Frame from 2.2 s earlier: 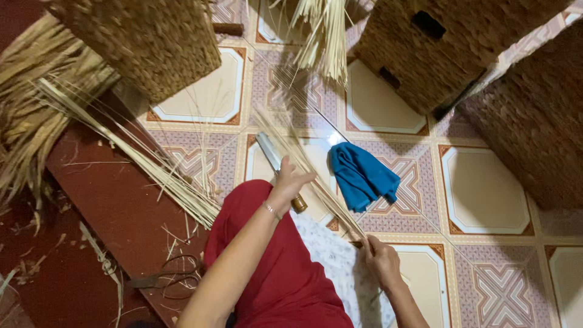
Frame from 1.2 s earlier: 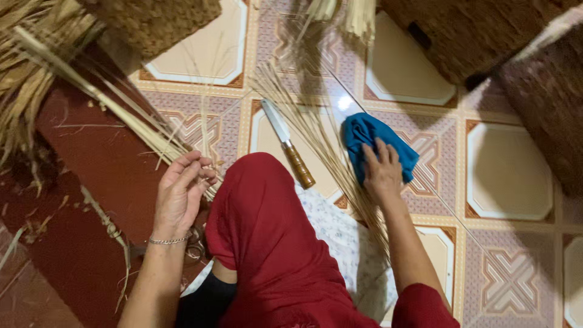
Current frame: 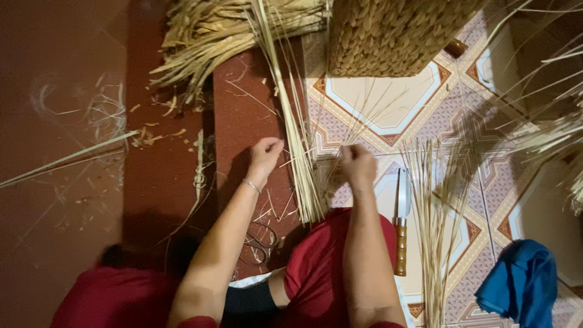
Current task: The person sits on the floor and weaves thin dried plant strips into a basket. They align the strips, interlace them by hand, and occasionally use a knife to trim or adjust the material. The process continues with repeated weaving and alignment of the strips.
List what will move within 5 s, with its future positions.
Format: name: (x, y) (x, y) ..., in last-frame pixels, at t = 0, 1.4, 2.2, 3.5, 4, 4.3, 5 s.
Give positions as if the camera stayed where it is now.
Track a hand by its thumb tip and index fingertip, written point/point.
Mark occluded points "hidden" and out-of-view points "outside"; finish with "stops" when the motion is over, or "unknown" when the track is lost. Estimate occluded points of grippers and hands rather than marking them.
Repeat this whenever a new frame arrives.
bundle of wide pale strips: (285, 114) (272, 115) (253, 105) (190, 70) outside outside (302, 28)
left hand: (285, 138)/(281, 135) (301, 128)/(279, 131) (273, 127)/(272, 131) (240, 92)/(245, 97) outside/(28, 18) outside/(14, 17) (263, 116)/(257, 126)
right hand: (343, 145)/(348, 147) (305, 144)/(312, 147) (299, 123)/(302, 127) (246, 120)/(255, 106) (222, 181)/(216, 165) (241, 162)/(235, 159) (291, 114)/(289, 91)

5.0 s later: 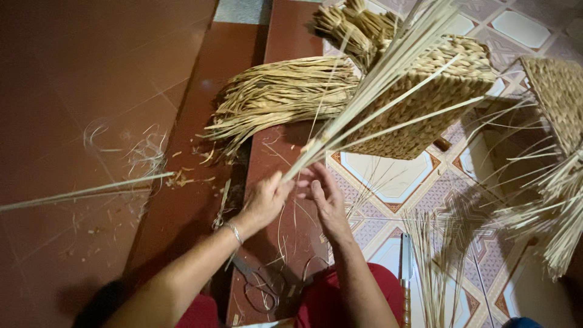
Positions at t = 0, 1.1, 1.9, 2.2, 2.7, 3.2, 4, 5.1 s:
bundle of wide pale strips: (337, 128) (290, 153) (295, 152) (289, 152) (282, 153) (283, 152) (281, 158) (278, 159)
left hand: (288, 182)/(281, 190) (282, 168)/(282, 170) (293, 184)/(284, 168) (282, 179)/(288, 174) (275, 184)/(276, 185) (267, 170)/(259, 177) (273, 176)/(272, 177) (270, 169)/(270, 173)
right hand: (313, 184)/(312, 166) (289, 205)/(279, 203) (297, 200)/(281, 199) (296, 200)/(280, 205) (294, 200)/(281, 202) (294, 199)/(282, 201) (288, 204)/(281, 199) (285, 204)/(285, 196)

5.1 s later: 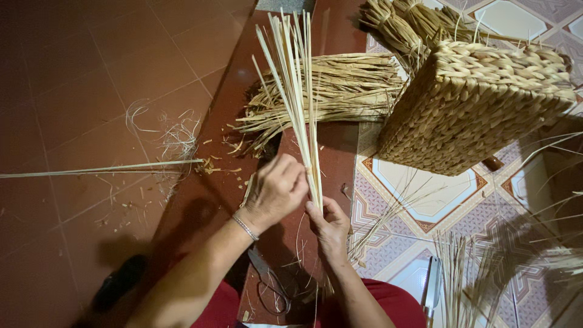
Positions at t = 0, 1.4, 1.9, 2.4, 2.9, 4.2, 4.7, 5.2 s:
bundle of wide pale strips: (310, 159) (314, 160) (318, 160) (317, 163) (310, 164) (296, 162) (299, 163) (294, 168)
left hand: (300, 170)/(300, 174) (300, 174)/(300, 165) (295, 176)/(289, 179) (308, 187)/(303, 178) (292, 174)/(309, 162) (301, 182)/(297, 178) (305, 181)/(306, 167) (295, 182)/(295, 177)

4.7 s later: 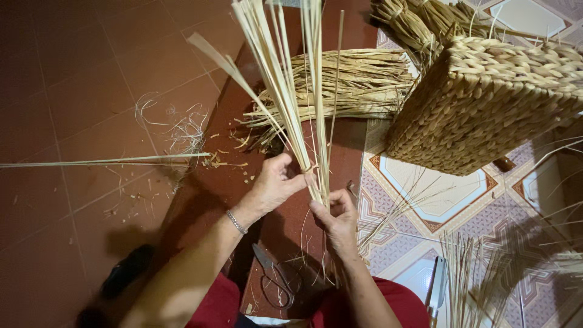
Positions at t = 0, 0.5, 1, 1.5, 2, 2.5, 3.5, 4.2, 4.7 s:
bundle of wide pale strips: (306, 159) (300, 164) (271, 148) (238, 148) (253, 154) (272, 159) (336, 150) (348, 194) (330, 135)
left hand: (311, 178)/(312, 163) (301, 178)/(302, 173) (277, 168)/(273, 158) (195, 142)/(189, 127) (193, 147)/(189, 141) (207, 150)/(199, 148) (162, 158)/(161, 149) (274, 186)/(280, 185) (283, 177)/(279, 178)
right hand: (314, 202)/(324, 202) (318, 198)/(308, 200) (305, 186)/(299, 186) (282, 166)/(280, 171) (298, 167)/(301, 177) (306, 169)/(308, 182) (359, 163)/(357, 175) (326, 197)/(331, 190) (317, 199)/(321, 180)

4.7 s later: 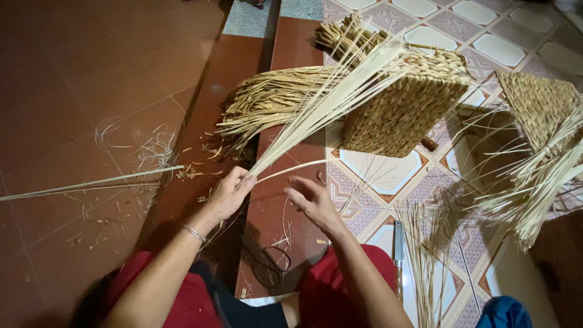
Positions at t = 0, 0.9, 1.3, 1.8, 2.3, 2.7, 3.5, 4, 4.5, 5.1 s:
bundle of wide pale strips: (291, 138) (294, 160) (300, 170) (294, 176) (294, 174) (289, 174) (257, 148) (279, 154) (281, 158) (333, 186)
left hand: (254, 179)/(250, 181) (245, 196)/(249, 209) (244, 206)/(241, 210) (230, 214)/(224, 220) (224, 216)/(219, 221) (220, 216)/(216, 221) (218, 197)/(221, 200) (264, 199)/(259, 196) (264, 208)/(264, 206) (273, 244)/(268, 233)
right hand: (287, 193)/(288, 178) (296, 168)/(297, 161) (317, 165)/(320, 160) (422, 151)/(433, 144) (417, 124)/(418, 123) (448, 125)/(430, 121) (418, 156)/(402, 164) (277, 179)/(277, 179) (285, 191)/(282, 182) (304, 193)/(297, 178)

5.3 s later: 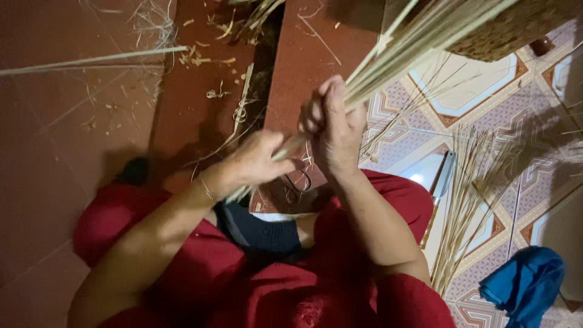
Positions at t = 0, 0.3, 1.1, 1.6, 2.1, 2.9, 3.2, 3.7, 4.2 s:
bundle of wide pale strips: (364, 84) (326, 48) (327, 23) (256, 19) (130, 24) (199, 82) (207, 84) (209, 88) (181, 131)
black metal scissors: (291, 182) (291, 182) (291, 182) (279, 176) (278, 172) (435, 148) (418, 147) (426, 151) (426, 151)
left hand: (293, 164)/(280, 152) (300, 113)/(302, 107) (336, 71)/(337, 60) (302, 54)/(297, 66) (217, 27)/(226, 42) (259, 65)/(274, 78) (263, 71)/(276, 84) (259, 74)/(273, 88) (250, 127)/(256, 128)
right hand: (336, 85)/(319, 97) (285, 76)/(276, 73) (294, 58)/(296, 35) (286, 181)/(291, 169) (284, 184)/(286, 167) (422, 152)/(437, 147) (413, 146)/(433, 140) (378, 127)/(392, 133) (391, 136)/(401, 140)

